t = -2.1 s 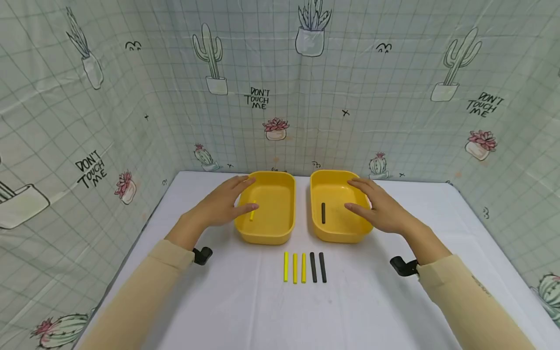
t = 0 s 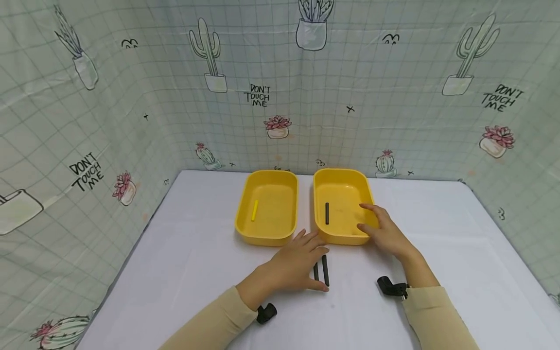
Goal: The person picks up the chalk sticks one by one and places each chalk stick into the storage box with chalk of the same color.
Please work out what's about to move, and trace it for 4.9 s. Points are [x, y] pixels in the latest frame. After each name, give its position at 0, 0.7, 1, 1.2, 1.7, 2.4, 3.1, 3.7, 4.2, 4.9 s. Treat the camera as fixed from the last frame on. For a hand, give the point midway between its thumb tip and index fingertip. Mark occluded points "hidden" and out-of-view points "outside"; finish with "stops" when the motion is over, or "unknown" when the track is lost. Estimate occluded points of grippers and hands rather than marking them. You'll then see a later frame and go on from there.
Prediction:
black chalk stick: [326, 270] [325, 272] [325, 272] [325, 272] [326, 264] [328, 224] [333, 213] stops
left hand: [329, 267] [330, 271] [329, 271] [330, 269] [331, 262] [333, 229] [337, 214] stops

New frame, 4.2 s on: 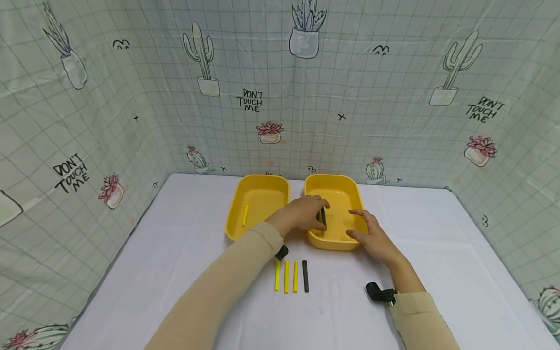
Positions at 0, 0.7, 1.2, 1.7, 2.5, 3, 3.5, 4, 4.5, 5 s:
left hand: [329, 217] [329, 217] [329, 219] [329, 218] [329, 216] [329, 219] [328, 233] [322, 254] [316, 271] [314, 276]

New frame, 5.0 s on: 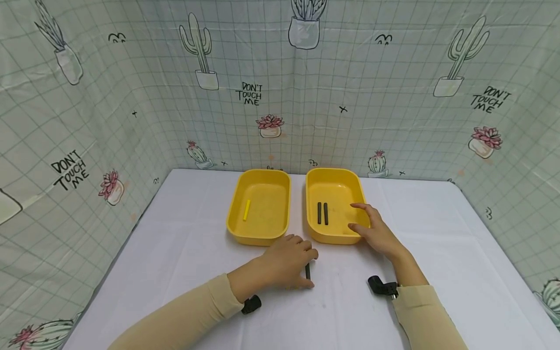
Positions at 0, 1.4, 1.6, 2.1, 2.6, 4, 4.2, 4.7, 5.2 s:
black chalk stick: [308, 271] [309, 271] [312, 268] [320, 255] [320, 235] [329, 212] stops
left hand: [315, 271] [316, 271] [319, 270] [326, 258] [327, 238] [335, 213] stops

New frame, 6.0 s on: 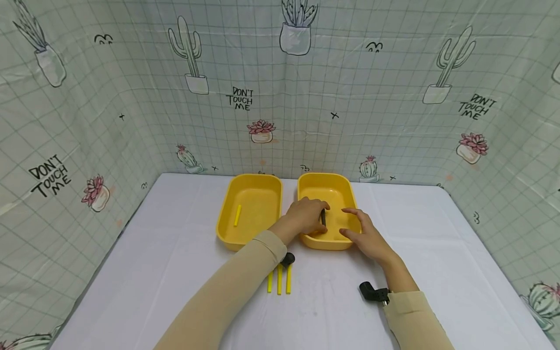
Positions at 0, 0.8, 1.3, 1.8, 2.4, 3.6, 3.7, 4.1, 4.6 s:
left hand: [329, 218] [330, 218] [331, 214] [330, 211] [323, 216] [250, 209] [244, 209] [235, 211] [236, 216]

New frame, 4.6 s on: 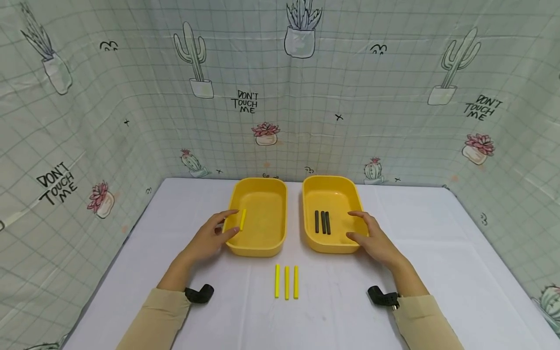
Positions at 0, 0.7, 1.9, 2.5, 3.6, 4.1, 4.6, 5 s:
right hand: [349, 222] [349, 222] [337, 214] [304, 240] [289, 272] [291, 277] [293, 280] [295, 281]

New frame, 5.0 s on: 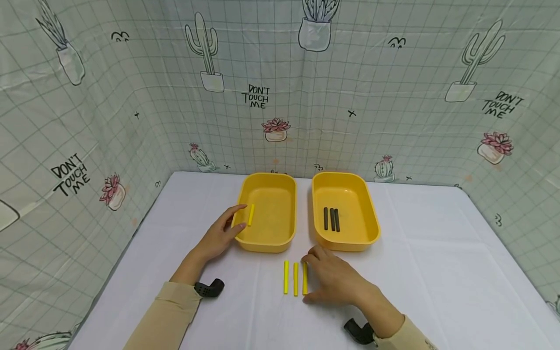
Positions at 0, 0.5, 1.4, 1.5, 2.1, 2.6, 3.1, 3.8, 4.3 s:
yellow chalk stick: [305, 278] [305, 278] [302, 269] [301, 267] [293, 243] [286, 226] [281, 215] stops
right hand: [305, 279] [305, 278] [301, 269] [301, 266] [293, 242] [287, 226] [282, 215] stops

